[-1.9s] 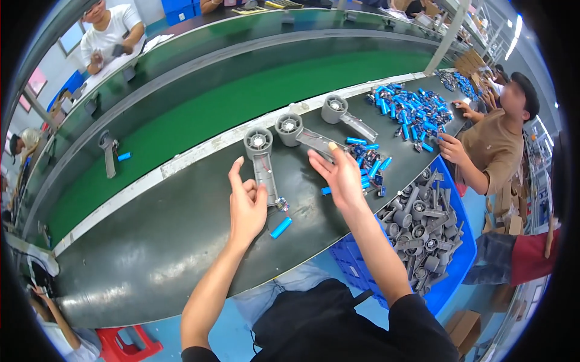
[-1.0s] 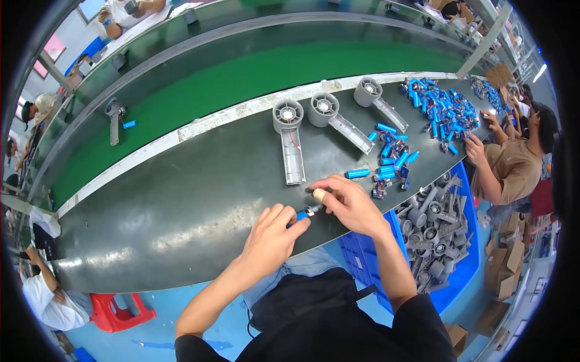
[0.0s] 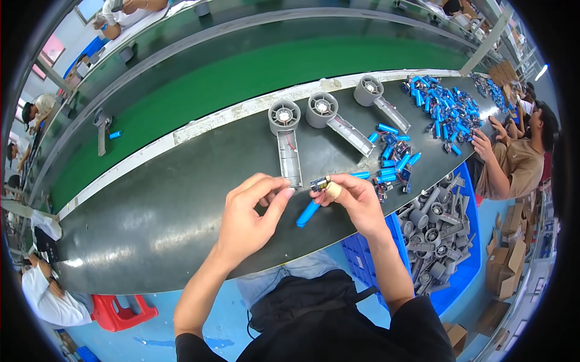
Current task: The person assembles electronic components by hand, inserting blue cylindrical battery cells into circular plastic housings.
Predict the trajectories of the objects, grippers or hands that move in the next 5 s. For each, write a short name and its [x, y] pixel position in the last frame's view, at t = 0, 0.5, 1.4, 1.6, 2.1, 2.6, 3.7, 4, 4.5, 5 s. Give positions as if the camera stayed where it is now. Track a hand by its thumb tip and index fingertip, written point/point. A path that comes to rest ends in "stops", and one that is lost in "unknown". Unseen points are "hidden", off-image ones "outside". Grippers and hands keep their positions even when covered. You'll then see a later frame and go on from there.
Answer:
gray plastic fan housing: [286, 139] [286, 139] [280, 157] [280, 167] [273, 165] [272, 167] [272, 171] [273, 178] [272, 176] [272, 172]
blue battery with wired circuit board: [309, 210] [303, 193] [309, 175] [299, 180] [283, 195] [289, 180] [279, 207] [283, 206] [285, 211] [286, 201]
left hand: [289, 196]/[288, 185] [311, 192]/[317, 173] [273, 146]/[279, 143] [265, 158]/[271, 152] [273, 180]/[276, 172] [280, 190]/[281, 180] [275, 191]/[281, 181] [281, 196]/[283, 196] [279, 201]/[280, 199] [285, 195]/[284, 195]
right hand: [328, 189]/[317, 181] [322, 189]/[313, 175] [332, 162]/[317, 163] [316, 165]/[303, 166] [301, 188]/[296, 170] [294, 193]/[292, 174] [304, 195]/[295, 185] [307, 203]/[293, 193] [322, 216]/[313, 189] [314, 198]/[305, 182]

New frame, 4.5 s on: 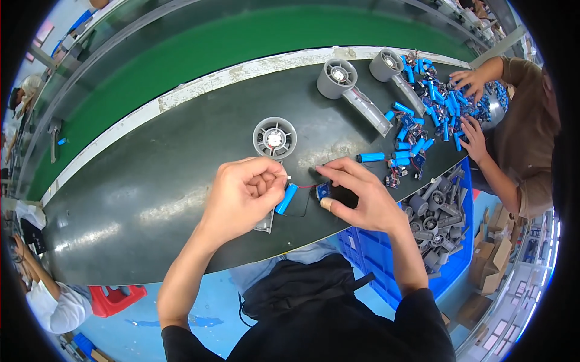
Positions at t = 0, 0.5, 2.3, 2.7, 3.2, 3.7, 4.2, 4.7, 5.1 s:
blue battery with wired circuit board: [288, 198] [289, 187] [302, 212] [301, 213] [300, 215] [299, 213] [297, 212] [297, 215] [298, 218]
left hand: [280, 183]/[281, 181] [288, 177]/[287, 177] stops
right hand: [327, 201]/[319, 170] [321, 180]/[310, 160] [304, 184]/[306, 164] [303, 186]/[304, 164] [304, 184]/[305, 164] [298, 185]/[302, 166] [298, 187]/[302, 169] stops

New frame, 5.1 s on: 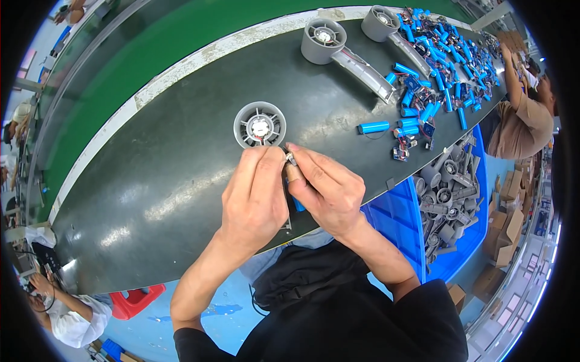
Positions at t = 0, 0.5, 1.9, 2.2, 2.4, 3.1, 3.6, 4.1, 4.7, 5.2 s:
blue battery with wired circuit board: [297, 202] [300, 206] [293, 163] [293, 163] [293, 163] [291, 161] [292, 160] [291, 160] [290, 163] [294, 159]

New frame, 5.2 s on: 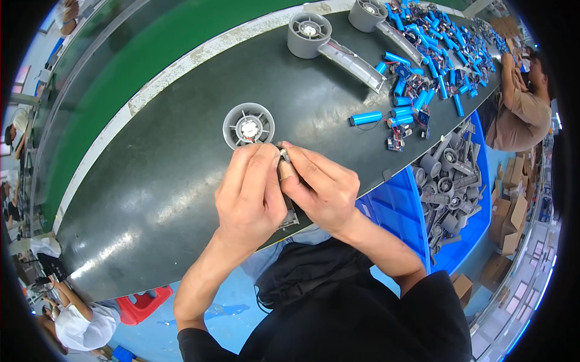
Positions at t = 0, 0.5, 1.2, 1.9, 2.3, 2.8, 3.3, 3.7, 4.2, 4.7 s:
gray plastic fan housing: [250, 138] [255, 145] [258, 146] [259, 144] [258, 147] [256, 145] [256, 144] [265, 160] [242, 158] [118, 42]
blue battery with wired circuit board: [285, 156] [295, 189] [294, 185] [293, 163] [291, 165] [290, 164] [289, 165] [298, 189] [280, 153] [57, 56]
left hand: [266, 162]/[273, 149] [274, 164]/[279, 156] [273, 167]/[279, 160] [273, 166]/[280, 157] [272, 169]/[281, 160] [269, 168]/[280, 160] [271, 170]/[281, 154] [268, 177]/[257, 161] [252, 178]/[199, 135] [138, 52]/[120, 35]
right hand: [284, 166]/[285, 149] [296, 172]/[284, 140] [296, 170]/[292, 144] [295, 170]/[291, 146] [295, 172]/[290, 149] [292, 171]/[289, 149] [293, 173]/[288, 150] [297, 170]/[296, 143] [290, 160]/[285, 131] [162, 29]/[163, 26]

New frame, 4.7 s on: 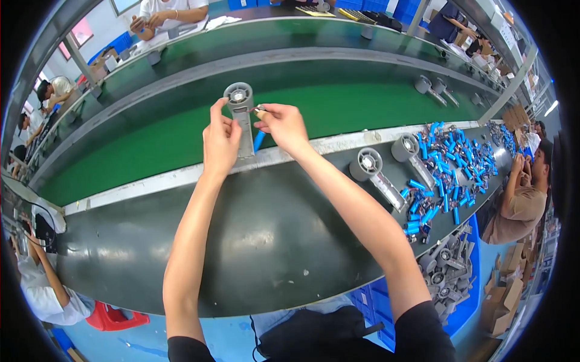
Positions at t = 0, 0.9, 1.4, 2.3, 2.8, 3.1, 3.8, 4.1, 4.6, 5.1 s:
gray plastic fan housing: [241, 116] [231, 159] stops
gray plastic fan housing: [377, 177] [349, 193] [315, 221] [320, 221] [318, 217] stops
blue battery with wired circuit board: [259, 137] [241, 178] stops
blue battery with wired circuit board: hidden [403, 196] [401, 195] [379, 229] [383, 229] [382, 230] [398, 240] [397, 236] [383, 244] [385, 226]
blue battery with wired circuit board: hidden hidden hidden [366, 236] [366, 236] [365, 236] [391, 236] [391, 233] [401, 239] [396, 262]
left hand: [238, 123]/[228, 100] [352, 185]/[338, 150] [313, 214]/[302, 179] [310, 211]/[311, 191] [376, 243]/[375, 215] [374, 246]/[373, 226] [383, 245]/[383, 220] [377, 237]/[381, 229] [381, 243]/[391, 237] [381, 253]/[389, 249]
right hand: [261, 113]/[259, 108] [360, 208]/[360, 204] [408, 203]/[407, 184] [409, 201]/[392, 194] [421, 200]/[399, 200] [421, 197]/[402, 197] [424, 198]/[407, 191] [423, 198]/[405, 192] [402, 198]/[386, 199] [403, 195]/[392, 198]

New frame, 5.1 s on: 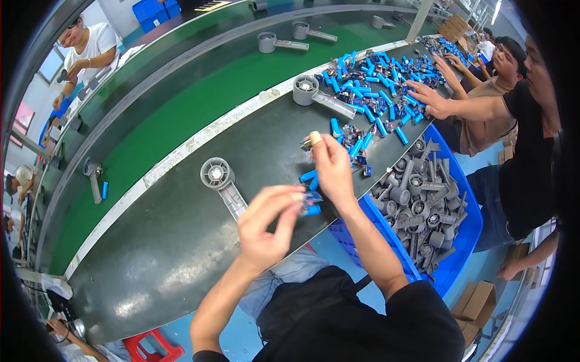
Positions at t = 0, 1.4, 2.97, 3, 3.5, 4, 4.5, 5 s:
gray plastic fan housing: [227, 189] [231, 200] [228, 196] stops
blue battery with wired circuit board: [308, 175] [269, 215] [252, 193] [252, 193] [249, 193] [247, 194] stops
blue battery with wired circuit board: [311, 207] [257, 226] stops
left hand: [294, 203]/[298, 196] [236, 201]/[236, 191] [247, 208]/[246, 199] [247, 208]/[245, 198] [246, 209]/[243, 199] stops
right hand: [313, 135]/[307, 144] [262, 193]/[255, 181] [259, 202]/[253, 185] [259, 202]/[253, 185] [256, 202]/[250, 185] [254, 203]/[248, 185] [252, 204]/[247, 188] [249, 206]/[246, 188]

